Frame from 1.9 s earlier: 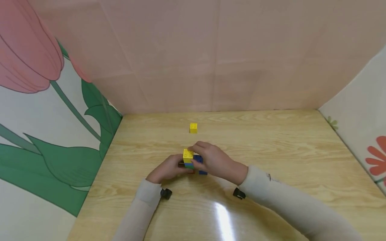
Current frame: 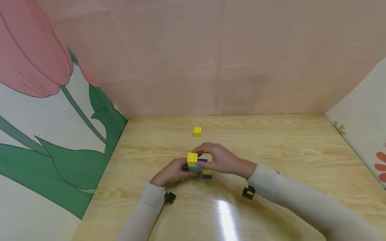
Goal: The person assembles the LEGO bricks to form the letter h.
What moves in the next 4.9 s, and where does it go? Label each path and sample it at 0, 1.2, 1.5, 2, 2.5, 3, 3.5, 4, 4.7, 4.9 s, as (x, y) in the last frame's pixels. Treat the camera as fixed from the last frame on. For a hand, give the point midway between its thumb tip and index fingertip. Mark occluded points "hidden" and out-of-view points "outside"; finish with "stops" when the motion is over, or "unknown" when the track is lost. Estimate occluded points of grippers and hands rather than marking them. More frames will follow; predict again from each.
right hand: (201, 159) (205, 140) (206, 133) (207, 130) stops

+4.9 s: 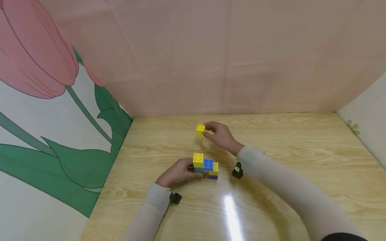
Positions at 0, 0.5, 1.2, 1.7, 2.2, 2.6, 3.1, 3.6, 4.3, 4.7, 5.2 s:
yellow square LEGO brick: (200, 130) (193, 136) (191, 141) (193, 145) (196, 150) stops
right hand: (210, 129) (203, 135) (202, 139) (204, 144) (207, 150) (207, 151) unknown

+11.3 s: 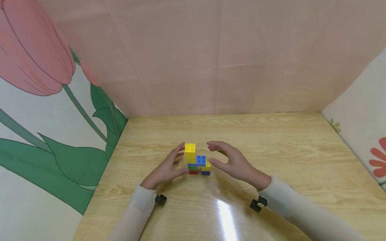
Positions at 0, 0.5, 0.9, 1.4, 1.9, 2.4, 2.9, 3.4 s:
yellow square LEGO brick: (190, 150) (190, 150) (190, 150) (189, 150) (192, 139) (192, 128) stops
multicolored LEGO brick assembly: (197, 164) (197, 164) (197, 164) (196, 165) (197, 158) (197, 148) (195, 143) (195, 144)
left hand: (194, 157) (193, 161) (195, 164) (195, 165) (195, 157) (195, 146) (196, 142) (196, 142)
right hand: (216, 152) (216, 160) (215, 165) (215, 166) (215, 160) (214, 150) (212, 144) (212, 144)

